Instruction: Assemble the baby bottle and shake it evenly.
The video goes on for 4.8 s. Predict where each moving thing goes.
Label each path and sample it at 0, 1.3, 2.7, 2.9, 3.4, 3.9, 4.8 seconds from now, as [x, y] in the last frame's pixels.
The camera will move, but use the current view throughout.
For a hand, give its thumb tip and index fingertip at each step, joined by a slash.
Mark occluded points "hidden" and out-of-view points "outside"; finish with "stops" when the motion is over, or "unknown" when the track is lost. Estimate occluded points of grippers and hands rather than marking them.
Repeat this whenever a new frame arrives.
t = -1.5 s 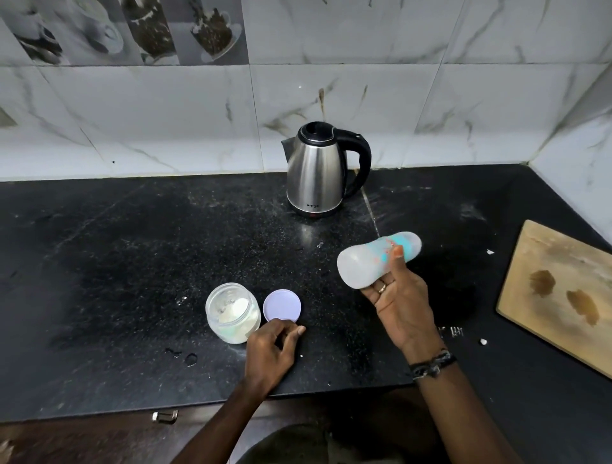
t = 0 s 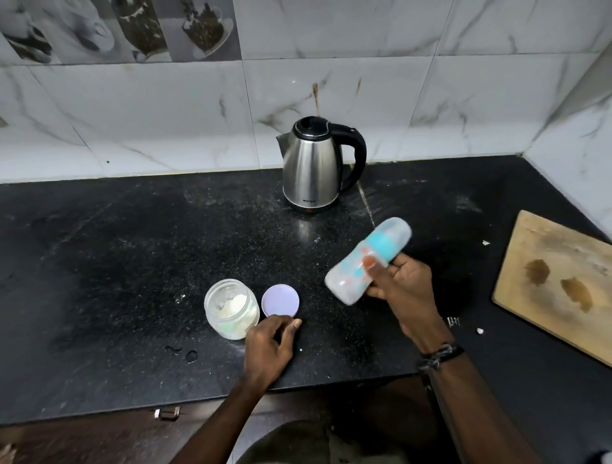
baby bottle with turquoise collar: [369, 261] [389, 252] [374, 269] [364, 276] [380, 265] [389, 269] [390, 266]
right hand: [372, 255]/[366, 250] [400, 250]/[378, 245] [390, 266]/[365, 257] [364, 272]/[361, 262] [390, 265]/[375, 257] [408, 266]/[379, 258] [401, 263]/[381, 257]

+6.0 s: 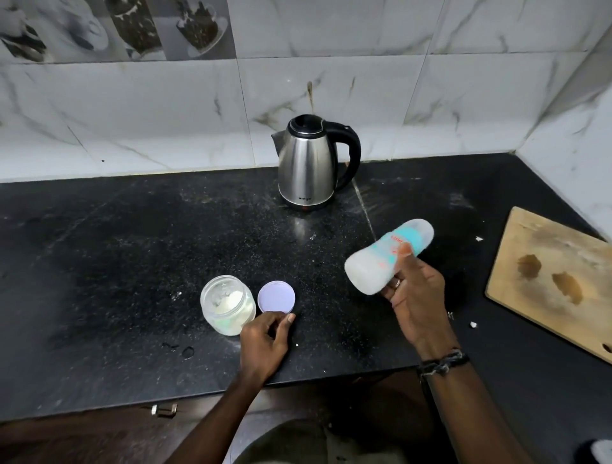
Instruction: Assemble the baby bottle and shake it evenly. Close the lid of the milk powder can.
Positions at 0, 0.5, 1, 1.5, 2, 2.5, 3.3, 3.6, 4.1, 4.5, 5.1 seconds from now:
baby bottle with turquoise collar: [388, 255] [373, 266] [363, 274] [380, 252] [343, 230] [334, 204] [327, 208] stops
clear milk powder jar: [229, 306] [229, 306] [229, 306] [229, 306] [229, 306] [229, 306] [229, 306] [229, 306] [229, 306] [229, 306] [249, 304]
round lavender lid: [276, 298] [276, 298] [276, 298] [276, 298] [276, 298] [276, 298] [276, 298] [276, 298] [275, 299] [285, 287] [301, 261]
left hand: [287, 313]/[289, 318] [287, 313]/[288, 318] [287, 312]/[287, 320] [287, 313]/[289, 318] [287, 312]/[287, 320] [287, 313]/[286, 320] [287, 313]/[286, 318] [279, 312]/[280, 321] [247, 328]/[230, 346] [261, 322]/[199, 304] [279, 317]/[229, 288]
right hand: [395, 254]/[377, 251] [382, 262]/[366, 256] [368, 265]/[362, 259] [387, 250]/[371, 249] [334, 243]/[344, 224] [323, 215]/[339, 202] [318, 230]/[345, 210] [318, 245]/[334, 228] [264, 325]/[268, 274] [274, 305]/[274, 261] [288, 271]/[310, 254]

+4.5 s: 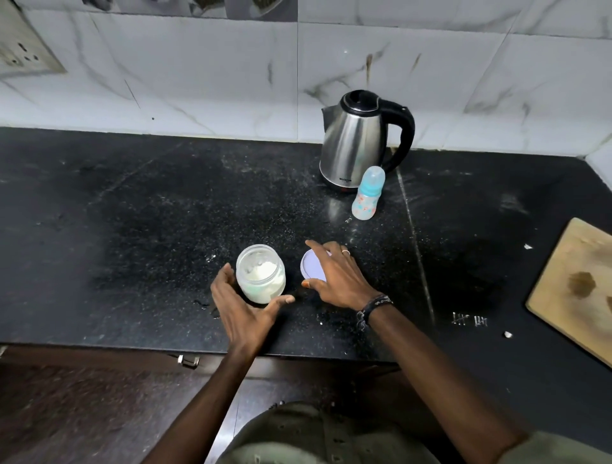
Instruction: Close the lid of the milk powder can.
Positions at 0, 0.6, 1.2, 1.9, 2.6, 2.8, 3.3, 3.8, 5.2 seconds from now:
clear milk powder jar: [261, 275] [281, 276] [317, 281] [325, 288] [325, 288] [324, 287] [326, 287] [324, 284] [319, 284]
round lavender lid: [317, 266] [341, 241] [327, 259] [332, 269] [332, 270] [332, 268] [333, 267] [331, 263] [328, 262]
left hand: [291, 296]/[232, 269] [309, 294]/[263, 258] [340, 298]/[303, 250] [344, 306]/[320, 256] [345, 308]/[315, 254] [349, 309]/[314, 252] [348, 307]/[318, 254] [350, 305]/[318, 248] [344, 305]/[313, 253]
right hand: [304, 281]/[309, 239] [326, 249]/[350, 236] [331, 280]/[337, 264] [334, 287]/[302, 250] [333, 295]/[305, 258] [318, 285]/[327, 260] [312, 288]/[338, 247] [317, 286]/[334, 241] [304, 270]/[345, 248]

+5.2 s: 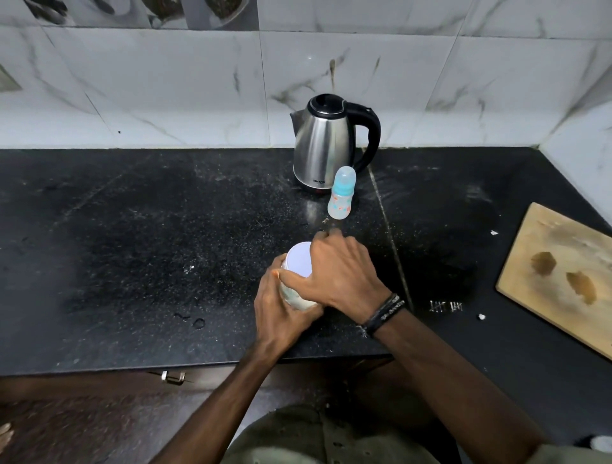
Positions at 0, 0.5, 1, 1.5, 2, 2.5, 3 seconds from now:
clear milk powder jar: [298, 285] [296, 278] [295, 263] [298, 257] [295, 219] [303, 197] [306, 199]
round lavender lid: [305, 262] [302, 258] [304, 239] [306, 235] [296, 202] [301, 184] [305, 186]
left hand: [324, 303]/[291, 255] [317, 296]/[291, 247] [322, 273]/[285, 239] [323, 270]/[283, 234] [321, 229]/[283, 201] [321, 215]/[288, 187] [324, 219]/[291, 189]
right hand: [281, 271]/[320, 246] [283, 282]/[308, 241] [284, 244]/[315, 203] [290, 226]/[324, 235] [316, 209]/[340, 236] [328, 224]/[347, 245] [330, 231]/[347, 248]

